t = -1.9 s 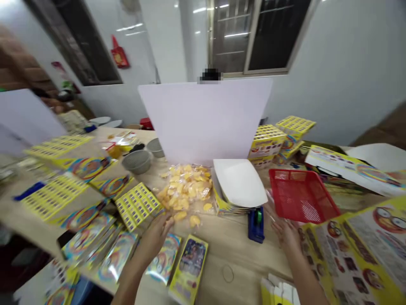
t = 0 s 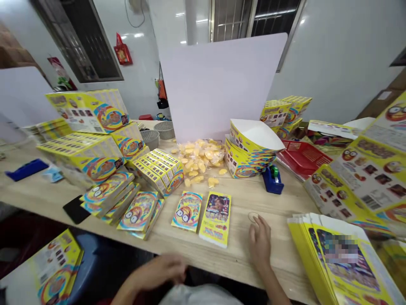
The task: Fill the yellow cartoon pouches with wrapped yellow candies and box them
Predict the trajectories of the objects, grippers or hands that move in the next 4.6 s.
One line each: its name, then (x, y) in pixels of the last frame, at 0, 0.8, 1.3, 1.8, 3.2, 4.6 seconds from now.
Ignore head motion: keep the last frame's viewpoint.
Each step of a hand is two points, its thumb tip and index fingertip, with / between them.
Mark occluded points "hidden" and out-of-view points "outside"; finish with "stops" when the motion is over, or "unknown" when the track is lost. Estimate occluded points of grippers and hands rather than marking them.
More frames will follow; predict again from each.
yellow cartoon candy box: (216, 219) (227, 238) (230, 198) stops
bunch of wrapped yellow candies: hidden hidden (218, 171) (242, 198) (252, 205) (243, 206)
left hand: (193, 253)/(194, 246) (225, 177)/(222, 172) (210, 156)/(227, 172) unknown
right hand: (253, 224)/(252, 215) (235, 228)/(232, 223) (256, 185)/(250, 186) (238, 195)/(241, 186) (242, 197)/(242, 210) (244, 200)/(239, 196)

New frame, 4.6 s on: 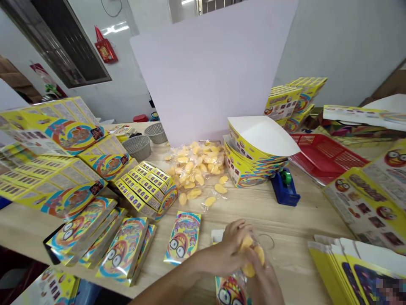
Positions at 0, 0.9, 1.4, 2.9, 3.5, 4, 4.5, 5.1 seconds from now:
bunch of wrapped yellow candies: (252, 256) (263, 262) (259, 257) (281, 297) (267, 281) (276, 269) (275, 271) (280, 280)
left hand: (249, 241)/(253, 230) (208, 199)/(224, 215) (248, 234)/(248, 222) (245, 303)/outside (237, 246)/(244, 242) (211, 192)/(214, 185) (214, 185)/(212, 185) (204, 209)/(226, 229)
right hand: (253, 248)/(245, 230) (257, 259)/(252, 237) (257, 256)/(249, 235) unknown

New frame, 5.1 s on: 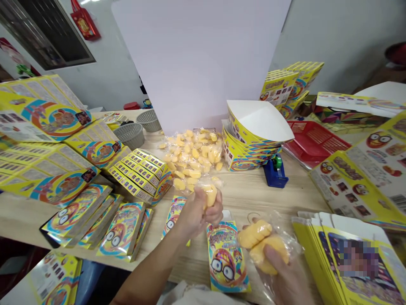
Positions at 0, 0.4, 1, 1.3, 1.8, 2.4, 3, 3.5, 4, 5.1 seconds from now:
yellow cartoon candy box: (226, 256) (226, 256) (232, 263) (233, 249) (238, 266) (242, 275) (245, 277) (242, 277) (240, 274) (228, 231)
bunch of wrapped yellow candies: (265, 246) (253, 243) (301, 240) (322, 247) (292, 238) (270, 224) (270, 225) (251, 239) (243, 230) hidden
left hand: (196, 185)/(218, 204) (209, 191)/(227, 208) (227, 235)/(225, 231) (222, 230)/(222, 232) (236, 248)/(235, 253) (241, 256)/(247, 248) (242, 257)/(248, 253) (240, 252)/(245, 248) (238, 250)/(244, 244) (220, 235)/(217, 227)
right hand: (264, 240)/(257, 219) (254, 238)/(243, 214) (300, 234)/(298, 228) (325, 244)/(320, 235) (289, 235)/(285, 223) (263, 225)/(262, 226) (260, 228)/(255, 219) (252, 246)/(251, 247) (240, 236)/(240, 227) unknown

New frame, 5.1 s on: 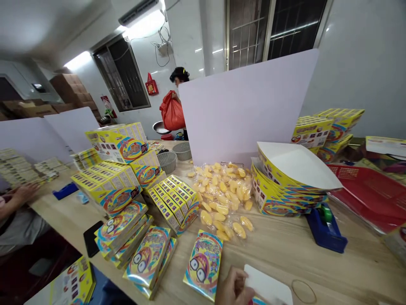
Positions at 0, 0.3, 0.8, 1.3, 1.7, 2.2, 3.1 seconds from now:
yellow cartoon candy box: (266, 292) (264, 292) outside outside outside outside outside
left hand: (257, 293)/(251, 282) (250, 278)/(251, 280) (265, 284)/(266, 282) outside/(274, 302) outside/(274, 295) outside (257, 284)/(258, 285)

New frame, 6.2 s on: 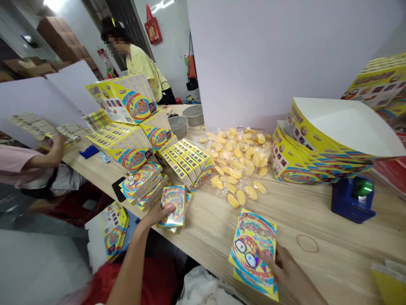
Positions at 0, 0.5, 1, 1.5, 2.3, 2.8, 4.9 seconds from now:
yellow cartoon candy box: hidden (242, 248) (312, 288) (216, 247) (171, 215) (180, 214) (158, 197)
stack of yellow cartoon boxes: (173, 207) (204, 239) (227, 232) (200, 233) (165, 230) (172, 226) (161, 208)
left hand: (175, 207)/(171, 199) (202, 233)/(199, 219) (218, 225)/(218, 217) (205, 220)/(201, 205) (166, 215)/(170, 210) (156, 224)/(164, 219) (147, 212)/(127, 207)

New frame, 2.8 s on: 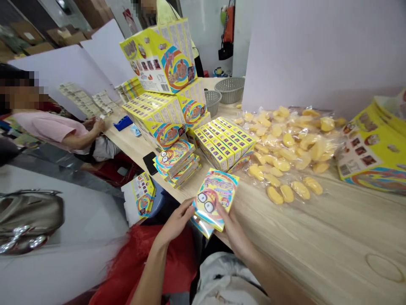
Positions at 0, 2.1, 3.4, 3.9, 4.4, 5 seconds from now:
yellow cartoon candy box: (216, 197) (193, 176) stops
stack of yellow cartoon boxes: (211, 210) (197, 188) stops
yellow cartoon candy box: hidden hidden outside (293, 219) (295, 247) (307, 264)
left hand: (192, 204)/(197, 199) (184, 190)/(163, 183) outside/(403, 246) (320, 228)/(306, 235) (316, 241)/(301, 250) (354, 302)/outside

